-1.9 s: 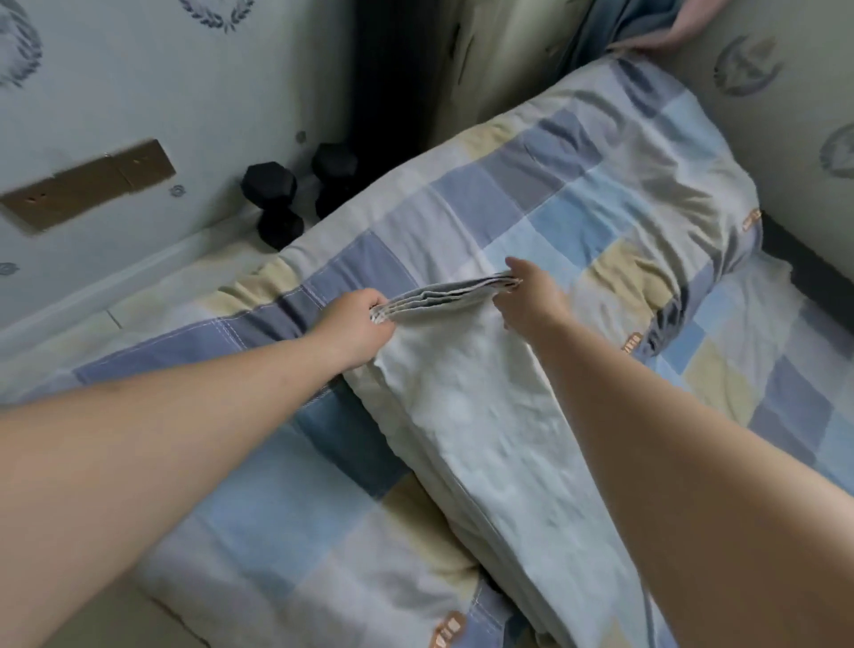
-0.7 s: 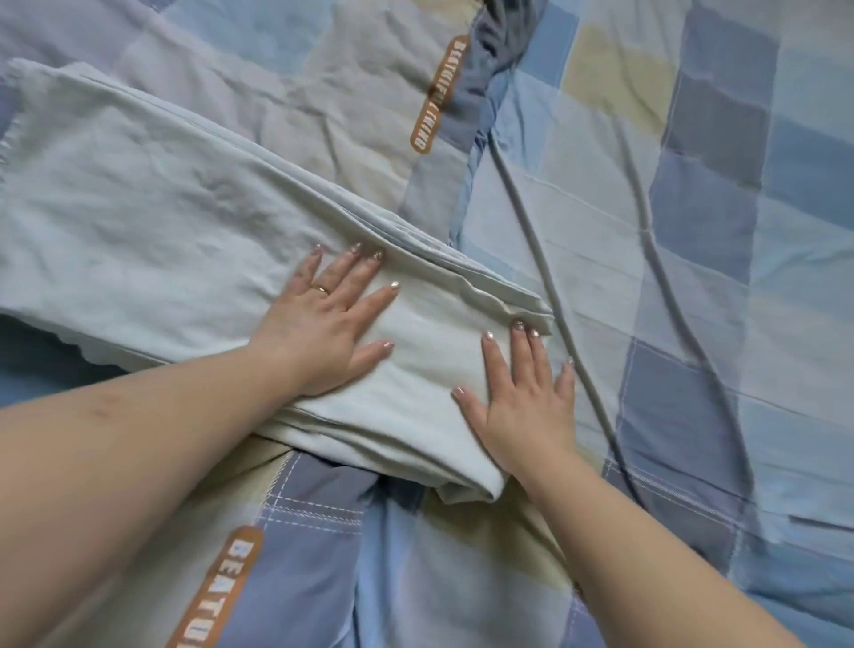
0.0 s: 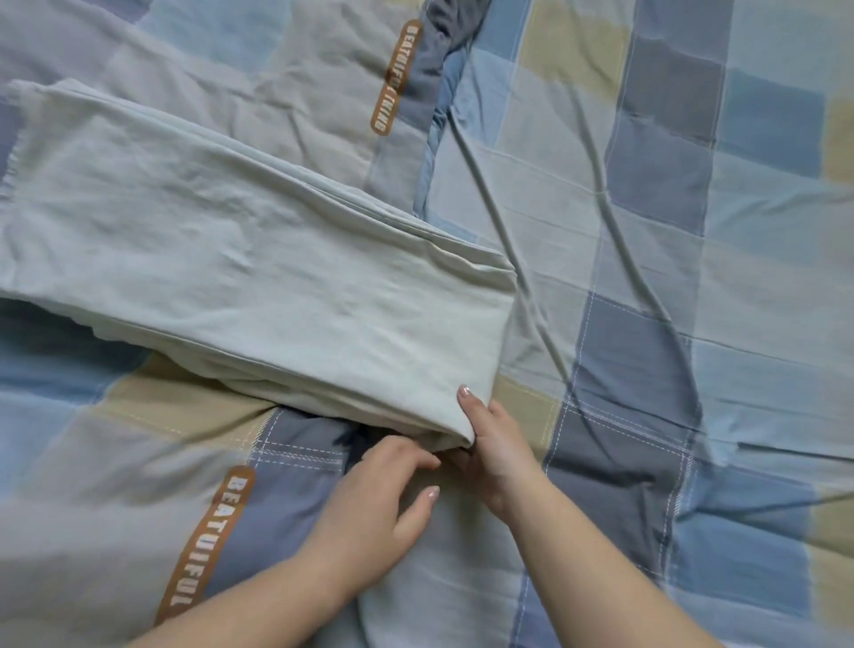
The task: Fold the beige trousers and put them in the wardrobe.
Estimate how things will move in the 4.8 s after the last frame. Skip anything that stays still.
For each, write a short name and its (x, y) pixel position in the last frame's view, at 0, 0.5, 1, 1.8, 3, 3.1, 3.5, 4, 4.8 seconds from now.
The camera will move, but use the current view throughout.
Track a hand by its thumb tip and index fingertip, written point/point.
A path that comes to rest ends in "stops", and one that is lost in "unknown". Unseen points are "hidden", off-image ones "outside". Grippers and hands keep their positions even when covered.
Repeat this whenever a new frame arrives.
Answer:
beige trousers: (260, 267) (262, 263) (275, 272) (208, 229) (80, 253) (66, 250) (113, 245) (137, 240) (169, 373)
left hand: (436, 487)/(438, 462) (419, 472)/(438, 440) (438, 421)/(422, 457) (374, 366)/(396, 310) (62, 289)/(121, 319) (37, 290)/(79, 341) (112, 178)/(113, 128) (66, 196)/(40, 141) (95, 371)/(16, 216)
right hand: (453, 390)/(439, 392) (446, 450)/(470, 385) (459, 470)/(475, 394) (457, 307)/(455, 214) (57, 112)/(61, 102) (55, 149)/(42, 87) (67, 253)/(122, 198) (185, 287)/(223, 226) (280, 382)/(313, 270)

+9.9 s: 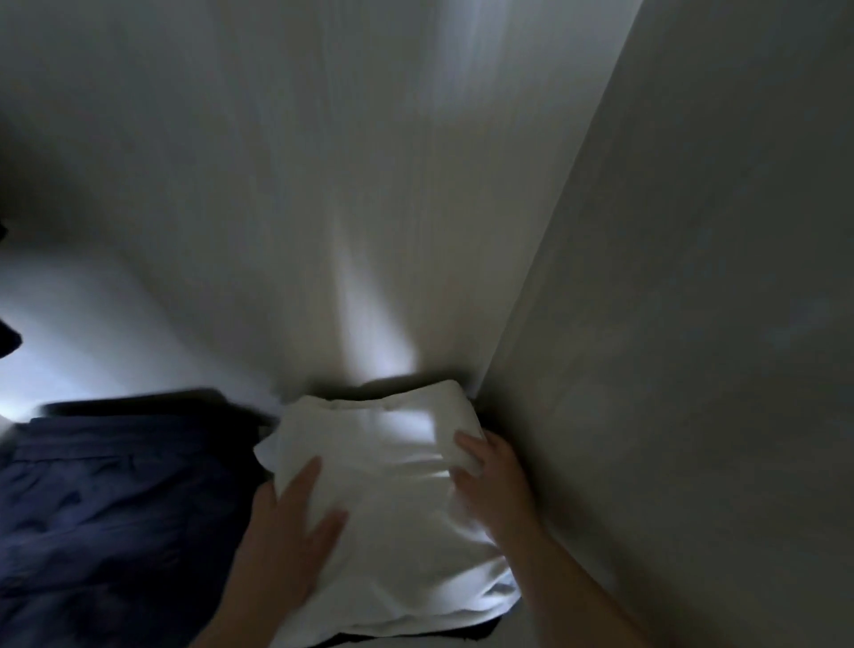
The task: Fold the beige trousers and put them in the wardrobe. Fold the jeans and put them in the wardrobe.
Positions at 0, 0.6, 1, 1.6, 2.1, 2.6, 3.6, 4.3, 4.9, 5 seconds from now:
beige trousers: (394, 508) (395, 510) (396, 502) (368, 510) (368, 510) (368, 510) hidden hidden hidden hidden
left hand: (342, 512)/(311, 448) (389, 505)/(366, 479) (389, 500)/(373, 455) (265, 623)/(274, 588) unknown
right hand: (451, 468)/(450, 434) (434, 513)/(454, 471) (428, 475)/(452, 431) (343, 574)/(336, 537) unknown

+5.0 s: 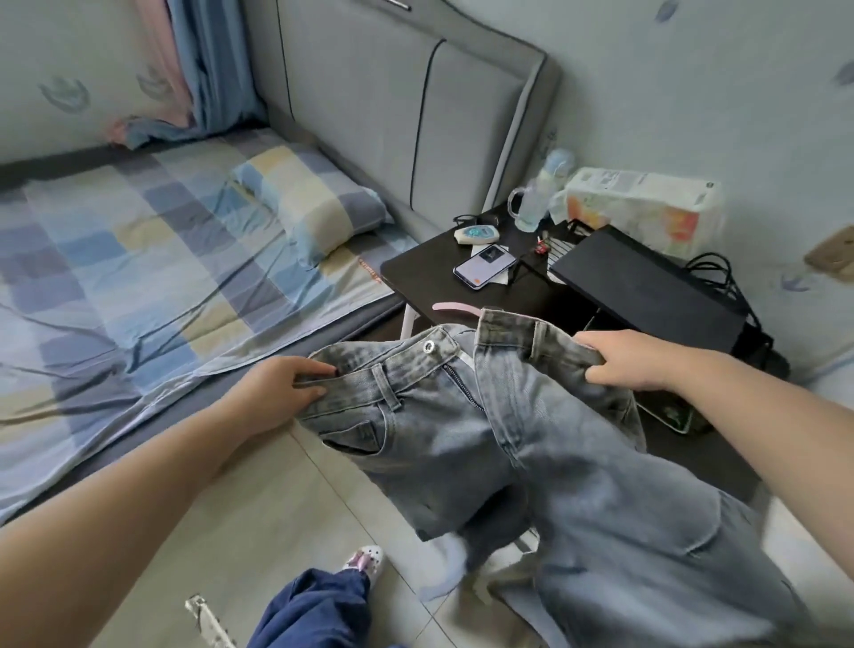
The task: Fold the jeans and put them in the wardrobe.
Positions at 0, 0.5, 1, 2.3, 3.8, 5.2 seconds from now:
light blue jeans: (534, 481) (422, 501) outside outside outside outside
left hand: (324, 389)/(338, 370) (167, 313)/(159, 299) outside unknown
right hand: (586, 375)/(586, 367) (523, 298)/(551, 287) (26, 196)/outside outside outside outside

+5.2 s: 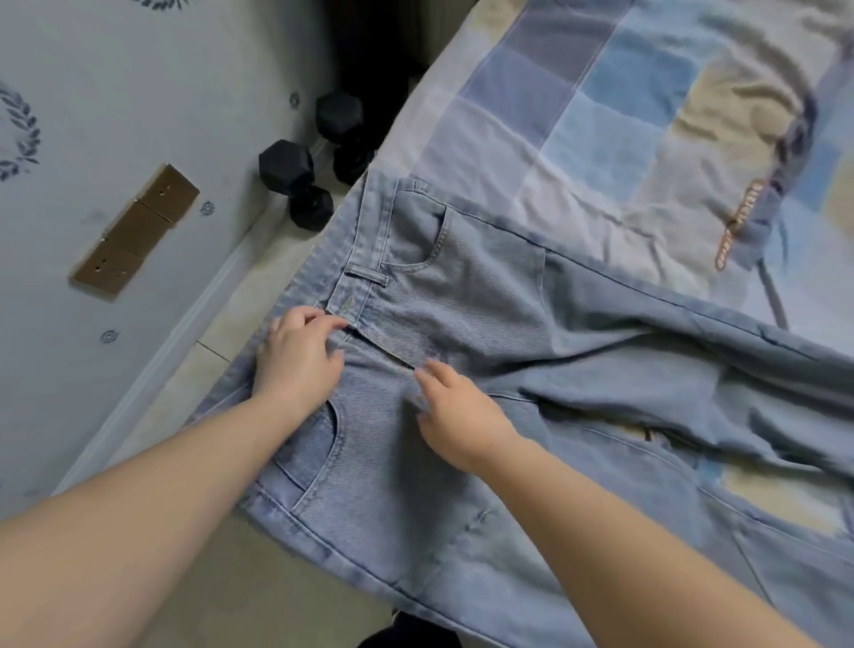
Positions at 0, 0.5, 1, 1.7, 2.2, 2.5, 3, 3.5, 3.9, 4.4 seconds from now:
light blue jeans: (534, 414) (646, 491) (843, 591) outside (808, 488) (840, 479) (777, 472) (755, 468) (668, 475) (606, 450)
left hand: (332, 347)/(339, 321) (687, 518)/(673, 491) outside outside outside outside outside (843, 515)/outside (778, 506)/(788, 486) (718, 487)/(702, 469)
right hand: (423, 408)/(417, 366) (779, 614)/(768, 545) outside outside outside outside outside outside outside (838, 561)/(821, 521)

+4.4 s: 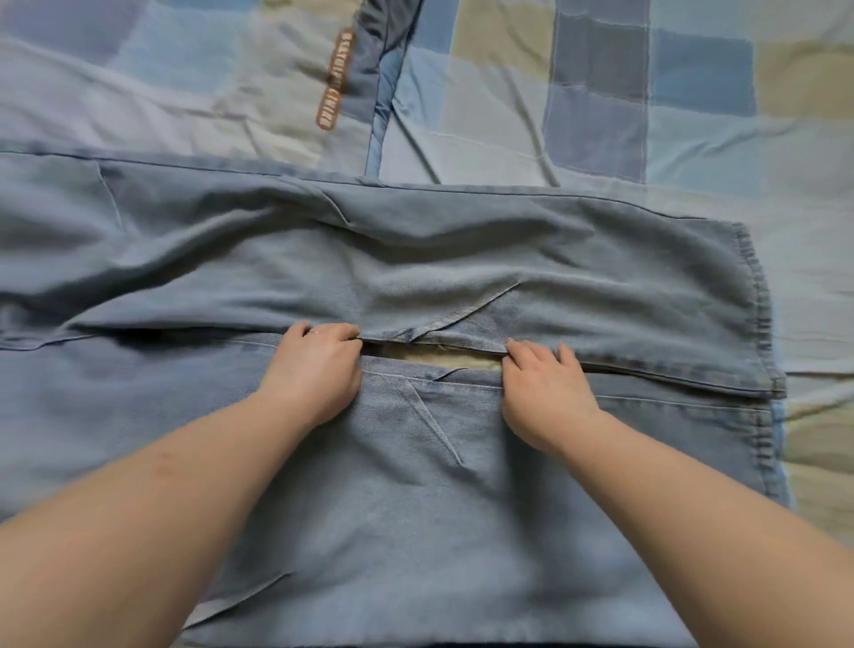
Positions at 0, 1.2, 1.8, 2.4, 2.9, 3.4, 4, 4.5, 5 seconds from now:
light blue jeans: (320, 367) (251, 351) (249, 274) (271, 274) (319, 284) (319, 284) (386, 291) (368, 272) (376, 294)
left hand: (359, 351)/(361, 340) outside outside outside (133, 217)/(127, 197) (505, 470)/(507, 454) (646, 381)/(661, 376) (672, 257)/(657, 191) (532, 426)/(562, 396)
right hand: (508, 381)/(502, 349) outside outside (42, 119)/(79, 108) (308, 218)/(288, 205) (671, 529)/(650, 502) (784, 492)/(799, 498) (760, 295)/(781, 280) (782, 329)/(774, 350)

